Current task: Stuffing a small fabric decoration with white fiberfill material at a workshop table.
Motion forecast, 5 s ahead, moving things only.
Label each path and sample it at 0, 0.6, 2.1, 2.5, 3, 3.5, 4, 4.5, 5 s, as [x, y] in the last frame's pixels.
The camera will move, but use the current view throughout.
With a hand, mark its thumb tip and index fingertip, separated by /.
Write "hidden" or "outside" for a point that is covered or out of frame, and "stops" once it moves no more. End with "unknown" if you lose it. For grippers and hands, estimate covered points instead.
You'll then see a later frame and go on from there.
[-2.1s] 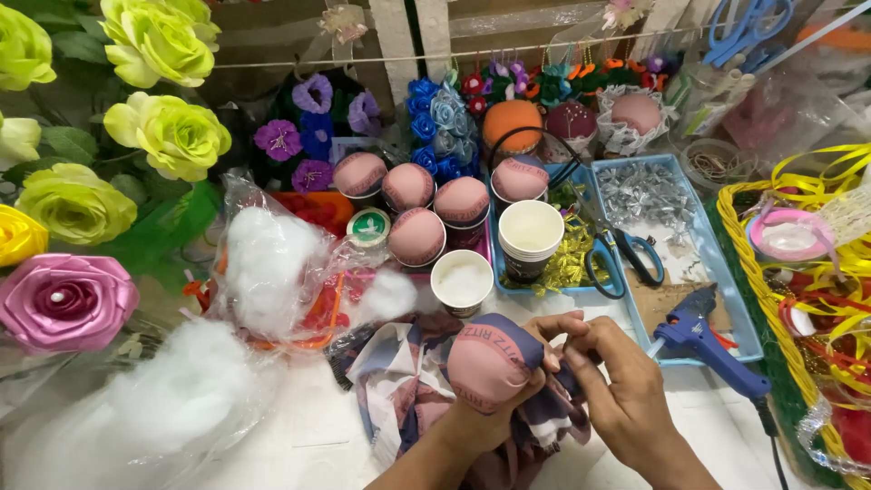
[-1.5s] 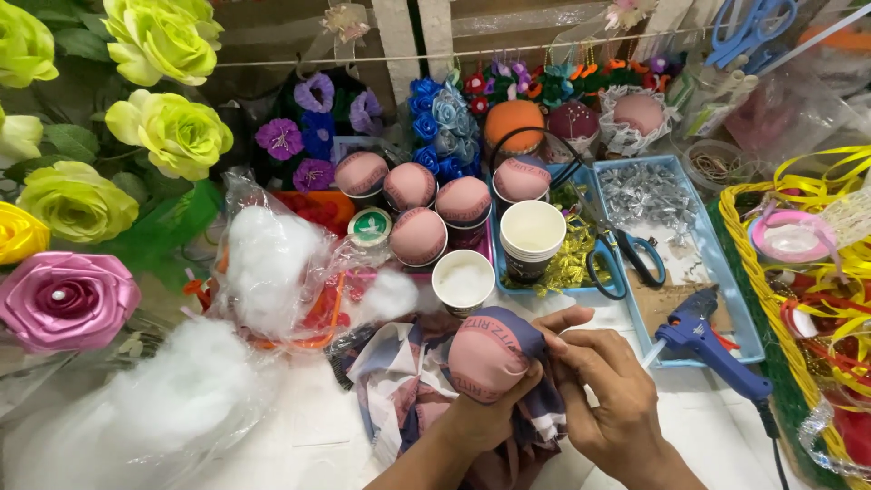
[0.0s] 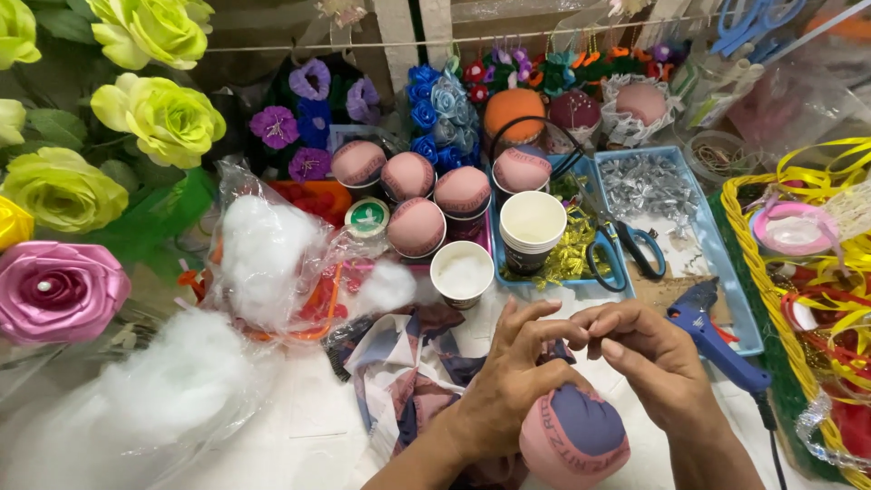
pink and navy patterned fabric with stuffed ball: [561, 430] [556, 438] [509, 339] [449, 306] [460, 311] [473, 345] [456, 372] [454, 355] [433, 312]
small wad of white fiberfill: [386, 286] [386, 286] [386, 286] [386, 286] [386, 286] [386, 286] [377, 278] [369, 270] [516, 227]
left hand: [577, 389]/[586, 393] [588, 394]/[588, 396] [519, 333]/[521, 339] [489, 296]/[499, 319] [505, 307]/[525, 309] [503, 353]/[500, 347] [490, 352]/[479, 340] [491, 342]/[483, 329] [412, 322]/[496, 307]
right hand: [610, 345]/[596, 336] [568, 385]/[534, 380] [531, 345]/[508, 291] [559, 371]/[541, 357] [555, 318]/[557, 318] [547, 315]/[541, 300] [394, 324]/[384, 308] [383, 311]/[387, 292] [537, 246]/[530, 230]

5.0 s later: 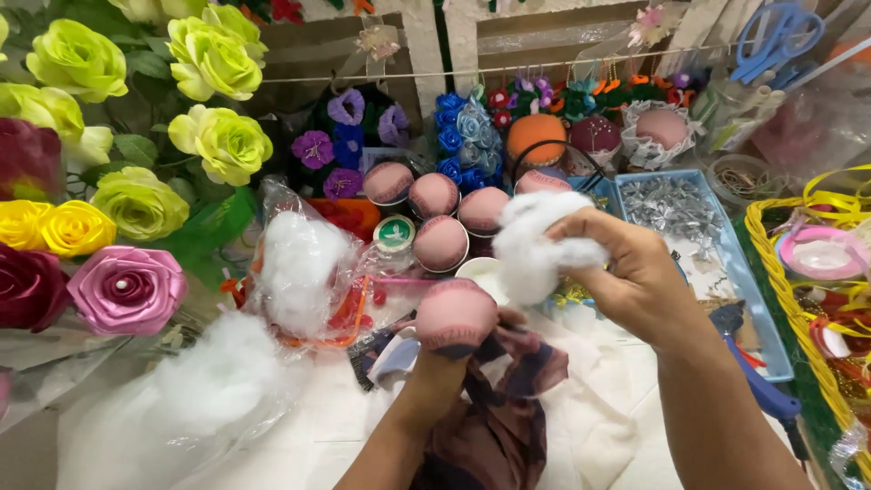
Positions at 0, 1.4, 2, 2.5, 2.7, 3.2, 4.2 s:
pink and navy patterned fabric with stuffed ball: [457, 324] [461, 217] [536, 241] [487, 224] [483, 227] [474, 224] [491, 239]
small wad of white fiberfill: [539, 242] [543, 272] [634, 225] [613, 265] [560, 297] [611, 250] [588, 246]
left hand: [438, 332]/[518, 322] [515, 211]/[530, 211] [579, 262]/[578, 250] [539, 221]/[567, 218] [529, 228]/[540, 235] [521, 222]/[532, 229] [551, 232]/[551, 231]
right hand: [560, 261]/[553, 246] [542, 295]/[535, 268] [639, 228]/[627, 231] [607, 284]/[590, 247] [560, 311]/[552, 307] [623, 241]/[597, 206] [582, 250]/[586, 242]

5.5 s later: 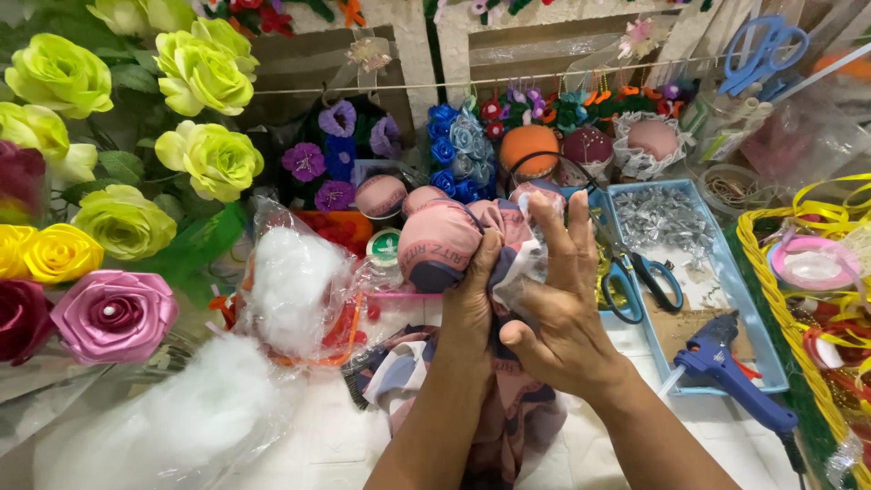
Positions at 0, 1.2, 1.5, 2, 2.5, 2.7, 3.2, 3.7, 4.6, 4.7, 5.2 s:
pink and navy patterned fabric with stuffed ball: [446, 252] [444, 253] [478, 266] [432, 253] [439, 255] [446, 256] [464, 258] [450, 259] [467, 258] [493, 268] [467, 253]
small wad of white fiberfill: [525, 276] [523, 270] [565, 280] [509, 274] [533, 247] [533, 262] [549, 274] hidden hidden hidden hidden
left hand: [495, 217]/[496, 219] [497, 234]/[501, 222] [542, 259]/[538, 233] [482, 226]/[508, 217] [490, 228]/[500, 220] [500, 232]/[501, 224] [518, 238]/[513, 219] [505, 236]/[505, 227] [534, 243]/[558, 234] [555, 255]/[561, 239] [518, 243]/[525, 253]
right hand: [499, 342]/[491, 294] [508, 350]/[522, 305] [511, 352]/[524, 302] [543, 336]/[537, 311] [542, 292]/[556, 257] [551, 272]/[553, 251] [546, 281]/[563, 256] [528, 299]/[508, 299] [554, 314]/[545, 313] [565, 323]/[570, 332] [571, 312]/[558, 314]

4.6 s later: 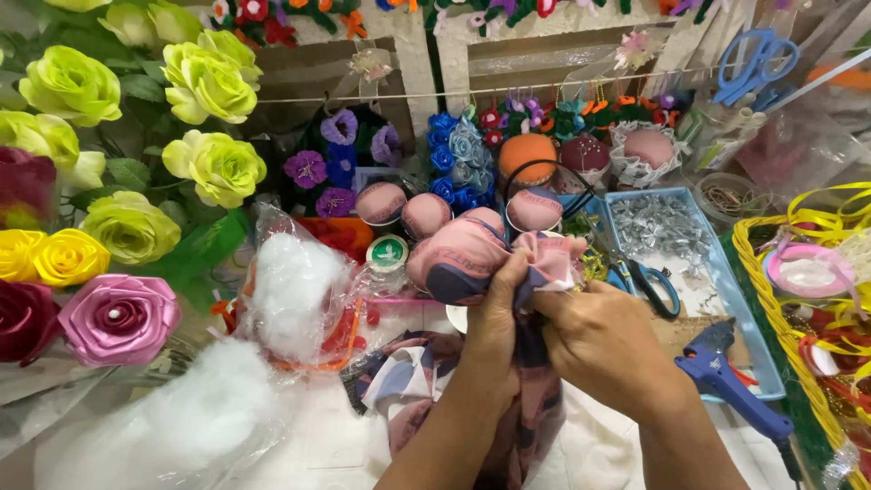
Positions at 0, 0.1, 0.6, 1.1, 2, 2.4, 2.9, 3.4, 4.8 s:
pink and navy patterned fabric with stuffed ball: [465, 264] [491, 274] [466, 260] [473, 258] [515, 280] [500, 318] [507, 365] [500, 369] [508, 338]
left hand: [530, 250]/[555, 241] [551, 262]/[557, 246] [516, 250]/[522, 259] [528, 253]/[535, 254] [554, 280]/[559, 288] [536, 295]/[546, 293] [508, 311]/[526, 299] [482, 370]/[538, 332] [544, 336]/[536, 363]
right hand: [551, 320]/[543, 319] [562, 329]/[567, 338] [568, 318]/[555, 319] [549, 331]/[521, 308] [559, 311]/[556, 289] [564, 361]/[539, 349] [554, 335]/[543, 343] [532, 403]/[505, 359] [560, 384]/[555, 390]

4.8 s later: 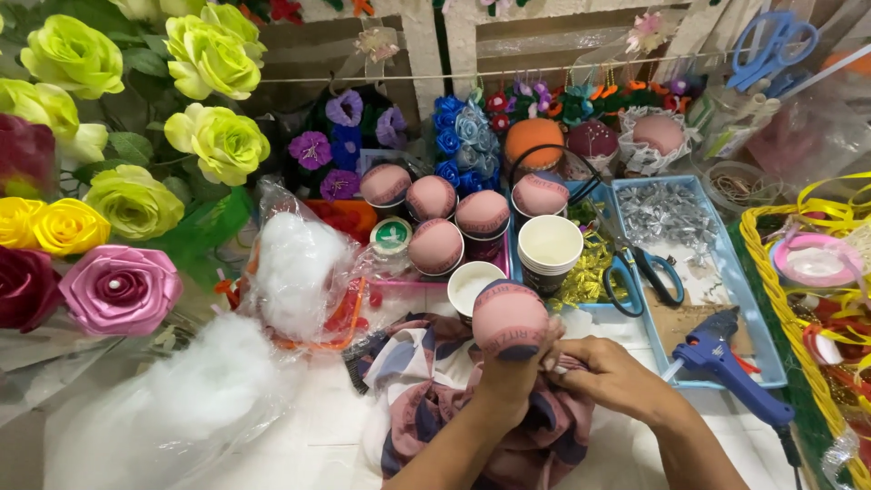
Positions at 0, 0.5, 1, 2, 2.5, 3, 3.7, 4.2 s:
pink and navy patterned fabric with stuffed ball: [509, 328] [485, 323] [487, 328] [476, 332] [487, 337] [541, 379] [516, 374] [500, 370]
left hand: [545, 327]/[537, 354] [526, 310]/[535, 332] [531, 320]/[549, 336] [519, 316]/[524, 340] [531, 327]/[530, 321] [548, 334]/[545, 317] [561, 347]/[563, 322] [542, 336]/[528, 319]
right hand: [561, 375]/[556, 381] [532, 382]/[531, 367] [527, 371]/[537, 372] [533, 367]/[545, 372] [545, 372]/[545, 378] [618, 357]/[598, 332] [586, 314]/[570, 320] [550, 346]/[535, 339]

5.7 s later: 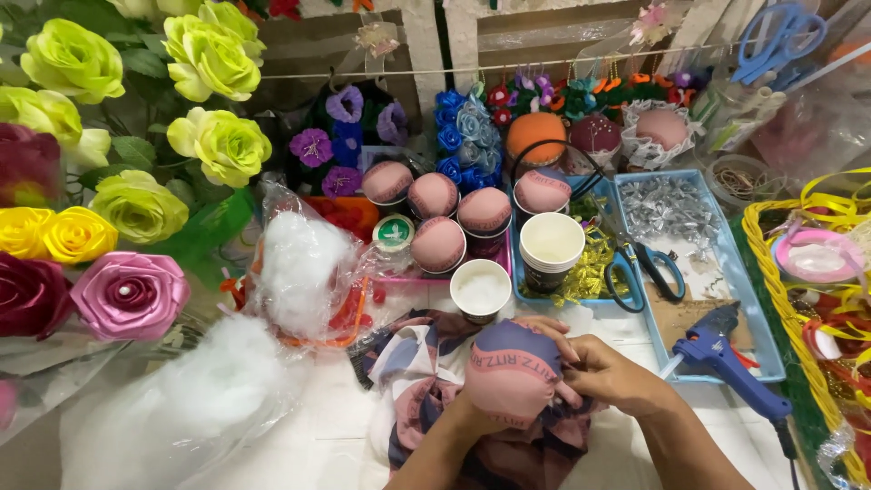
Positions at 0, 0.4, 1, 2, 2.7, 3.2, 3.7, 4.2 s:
pink and navy patterned fabric with stuffed ball: [510, 376] [501, 356] [529, 355] [501, 326] [521, 343] [506, 334] [487, 328] [523, 354]
left hand: [557, 404]/[571, 365] [531, 341]/[552, 327] [554, 346]/[557, 339] [539, 341]/[538, 311] [550, 349]/[545, 331] [556, 337]/[531, 355] [539, 326]/[536, 350] [539, 353]/[550, 328]
right hand: [553, 380]/[572, 394] [551, 364]/[546, 387] [587, 340]/[562, 293] [566, 335]/[554, 312] [530, 363]/[515, 300] [571, 319]/[553, 308] [559, 324]/[556, 334] [565, 330]/[543, 324]

